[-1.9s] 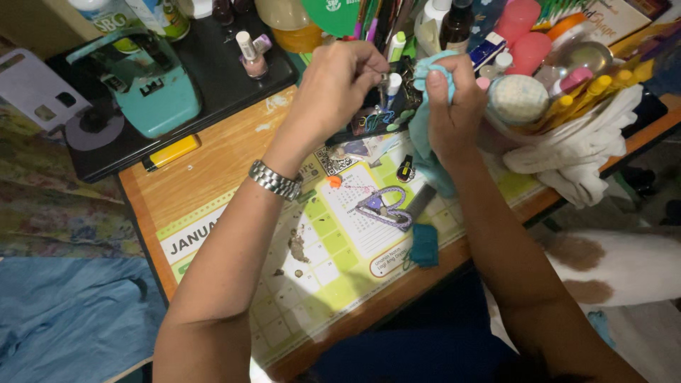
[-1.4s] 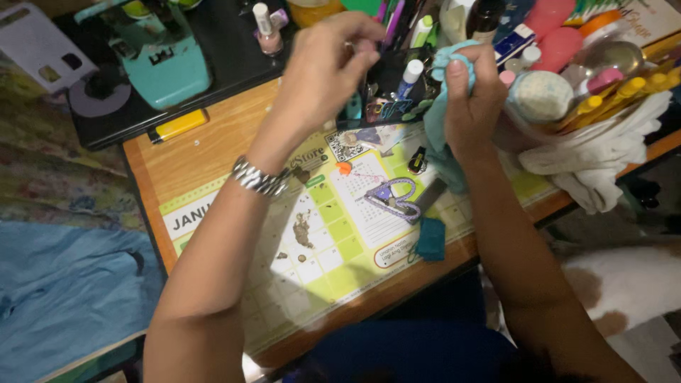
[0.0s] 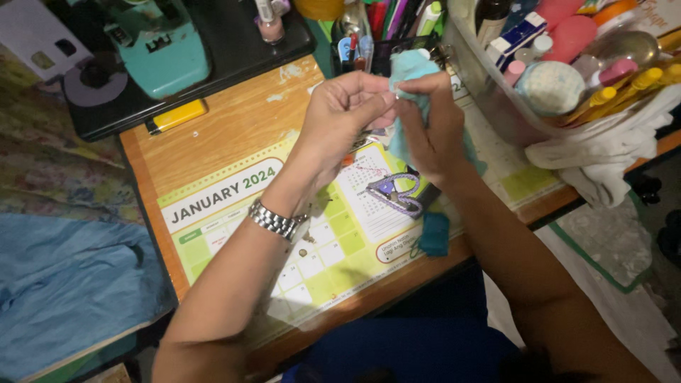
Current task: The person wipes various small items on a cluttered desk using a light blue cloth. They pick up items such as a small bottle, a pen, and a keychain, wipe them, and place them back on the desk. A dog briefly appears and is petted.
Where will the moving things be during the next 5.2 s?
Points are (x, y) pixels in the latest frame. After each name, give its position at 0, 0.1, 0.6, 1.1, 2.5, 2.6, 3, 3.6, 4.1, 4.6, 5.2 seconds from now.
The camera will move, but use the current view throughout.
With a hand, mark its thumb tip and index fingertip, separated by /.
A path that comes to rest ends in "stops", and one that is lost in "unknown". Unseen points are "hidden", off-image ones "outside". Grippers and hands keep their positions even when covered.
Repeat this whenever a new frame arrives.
light blue cloth: (410, 112) (407, 110) (417, 128) (413, 124) (430, 112) (443, 107) (468, 101) (460, 111) (455, 110) (452, 98) (421, 89)
white daisy pin: (393, 96) (391, 98) (396, 97) (390, 96) (383, 90) (381, 90) (405, 62) (391, 78) stops
purple and cream figure sticker: (378, 127) (378, 127) (378, 127) (378, 127) (378, 127) (378, 127) (378, 127) (378, 127) (378, 127) (377, 120) (397, 124)
left hand: (390, 98)/(393, 92) (392, 98)/(394, 94) (387, 102)/(391, 95) (382, 94)/(389, 87) (384, 101)/(380, 79) (383, 99)/(381, 75) (401, 70)/(416, 54) (370, 81)/(370, 65) (360, 132)/(356, 128) (357, 109)/(364, 104) (397, 100)/(414, 102)
right hand: (404, 101)/(410, 85) (407, 103)/(413, 83) (419, 84)/(408, 83) (397, 100)/(405, 95) (429, 72)/(437, 74) (456, 57)/(462, 58) (501, 34)/(505, 43) (484, 43)/(489, 45) (472, 46)/(481, 47) (468, 80)/(468, 58) (404, 99)/(413, 93)

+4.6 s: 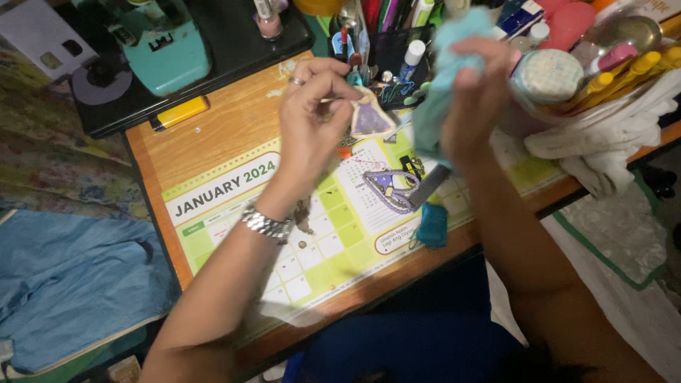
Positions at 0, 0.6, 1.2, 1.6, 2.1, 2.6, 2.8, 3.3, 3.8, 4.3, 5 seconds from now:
light blue cloth: (442, 90) (411, 83) (424, 125) (415, 135) (424, 119) (422, 123) (420, 121) (418, 120) (417, 117) (422, 112) (442, 117)
purple and cream figure sticker: (369, 115) (387, 117) (382, 105) (343, 59) (349, 43) (357, 45) (355, 33) (353, 38) (354, 59) hidden hidden
left hand: (350, 104)/(356, 100) (384, 93)/(401, 95) (398, 104)/(390, 100) (343, 62)/(341, 64) (330, 49)/(330, 40) (342, 38)/(340, 29) (340, 23)/(339, 16) (338, 21)/(341, 10) (342, 50)/(342, 24) (368, 91)/(361, 34) (365, 41)/(365, 30)
right hand: (456, 72)/(456, 51) (395, 94)/(403, 87) (421, 77)/(414, 91) (405, 88)/(409, 100) (416, 60)/(421, 62) (411, 64)/(418, 65) (410, 63)/(417, 64) (413, 60)/(419, 62) (408, 62)/(415, 65) (409, 67)/(416, 66) (415, 79)/(426, 75)

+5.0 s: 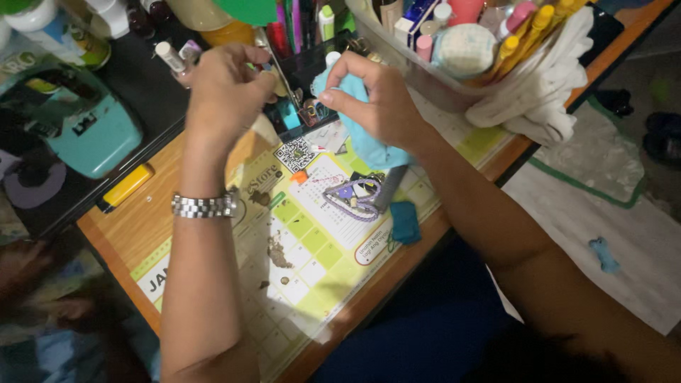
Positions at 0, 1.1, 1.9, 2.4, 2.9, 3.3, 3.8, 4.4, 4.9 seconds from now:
light blue cloth: (362, 130) (361, 131) (363, 127) (366, 127) (377, 109) (376, 114) (381, 103) (403, 81) (405, 90)
left hand: (268, 73)/(266, 62) (279, 85)/(275, 58) (287, 89)/(280, 59) (292, 94)/(281, 67) (297, 88)/(277, 69) (286, 80)/(272, 70) (281, 86)/(273, 75) (285, 94)/(276, 80) (287, 95)/(276, 87)
right hand: (324, 100)/(335, 93) (322, 96)/(332, 93) (324, 97)/(336, 96) (326, 93)/(338, 90) (345, 68)/(356, 62) (345, 65)/(357, 59) (351, 58)/(362, 54) (404, 13)/(414, 15) (404, 15)/(413, 18)

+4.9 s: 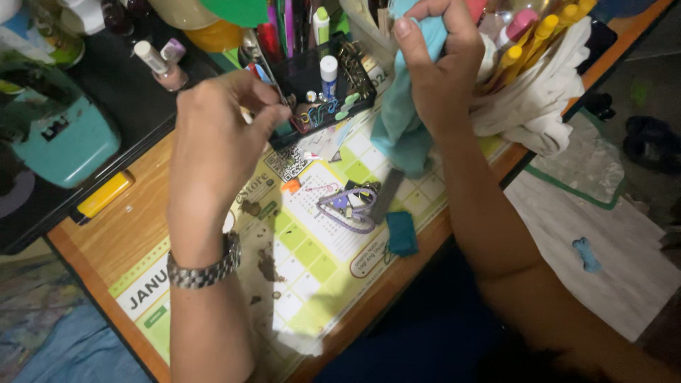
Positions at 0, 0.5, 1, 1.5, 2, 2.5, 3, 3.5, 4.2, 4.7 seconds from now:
light blue cloth: (404, 101) (402, 103) (404, 108) (361, 83) (383, 110) (396, 81) (378, 93) (400, 95) (396, 102) (387, 105)
small white clip: (311, 155) hidden hidden hidden hidden (344, 82) (393, 19) (391, 32) (395, 20) (376, 32)
left hand: (280, 114)/(268, 106) (316, 153)/(307, 154) (323, 156)/(312, 155) (344, 70)/(346, 49) (358, 199)/(344, 179) (339, 90)/(336, 84) (375, 26)/(365, 16) (374, 28)/(363, 19) (377, 34)/(370, 18) (368, 41)/outside
right hand: (401, 23)/(410, 26) (392, 28)/(402, 29) (400, 29)/(406, 32) (355, 88)/(368, 75) (370, 53)/(375, 52) (406, 35)/(409, 19) (376, 49)/(384, 22) (413, 22)/(408, 11) (397, 24)/(389, 26) (374, 41)/(378, 26)

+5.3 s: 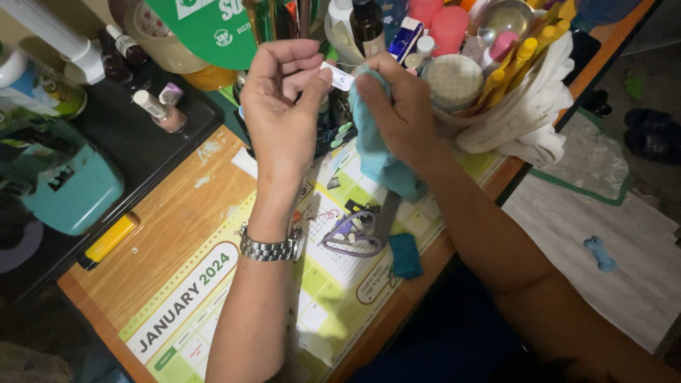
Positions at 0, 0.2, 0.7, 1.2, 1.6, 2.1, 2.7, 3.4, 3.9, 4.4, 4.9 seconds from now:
light blue cloth: (375, 140) (371, 145) (367, 150) (369, 150) (370, 149) (362, 148) (358, 162) (327, 170) (341, 164) (353, 182) (324, 189)
small white clip: (337, 77) (336, 78) (353, 75) (337, 79) (291, 86) (299, 109) hidden hidden hidden hidden hidden
small orange plastic piece: (297, 216) (297, 216) (297, 216) (297, 216) (297, 216) (297, 216) (297, 216) hidden hidden (276, 78) (236, 68)
left hand: (328, 72)/(312, 46) (325, 73)/(312, 53) (349, 89)/(355, 67) (345, 86)/(346, 83) (298, 89)/(290, 82) (297, 107)/(291, 99) (279, 183)/(273, 174) (326, 107)/(325, 101) (325, 109)/(323, 101) (260, 92)/(267, 65) (224, 85)/(230, 56)
right hand: (361, 79)/(357, 84) (350, 92)/(352, 84) (361, 75)/(365, 82) (366, 74)/(373, 80) (374, 71)/(378, 76) (370, 70)/(377, 80) (355, 87)/(359, 77) (338, 115)/(329, 89) (345, 101)/(343, 96) (326, 148)/(336, 142) (319, 141)/(320, 122)

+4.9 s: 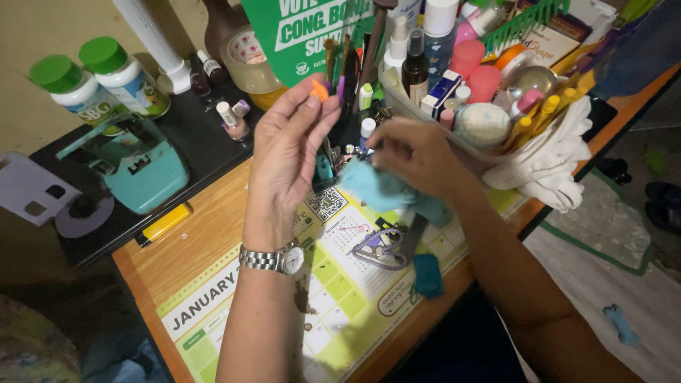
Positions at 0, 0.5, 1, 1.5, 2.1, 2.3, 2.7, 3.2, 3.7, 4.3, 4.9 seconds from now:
light blue cloth: (385, 189) (343, 206) stops
small orange plastic piece: (319, 90) (308, 87) (303, 87) (265, 65) (263, 71) (267, 69) (269, 78) (261, 77) (257, 84) (276, 108) (283, 110)
purple-handled paintbrush: (340, 83) (340, 83) (322, 84) (274, 73) (278, 87) (280, 82) (282, 90) (279, 82) (277, 90) (293, 113) (301, 134)
left hand: (313, 100)/(320, 80) (308, 96)/(308, 78) (303, 95)/(303, 76) (261, 80)/(263, 56) (273, 79)/(265, 64) (274, 83)/(262, 63) (279, 85)/(267, 74) (274, 85)/(252, 70) (271, 94)/(251, 82) (294, 116)/(282, 97) (298, 117)/(289, 99)
right hand: (374, 158)/(377, 144) (344, 48)/(354, 32) (327, 66)/(339, 60) (295, 75)/(265, 42) (288, 91)/(267, 52) (297, 91)/(276, 61) (296, 92)/(285, 75) (288, 85)/(299, 76) (291, 88)/(296, 83) (304, 111)/(309, 105) (305, 115)/(309, 112)

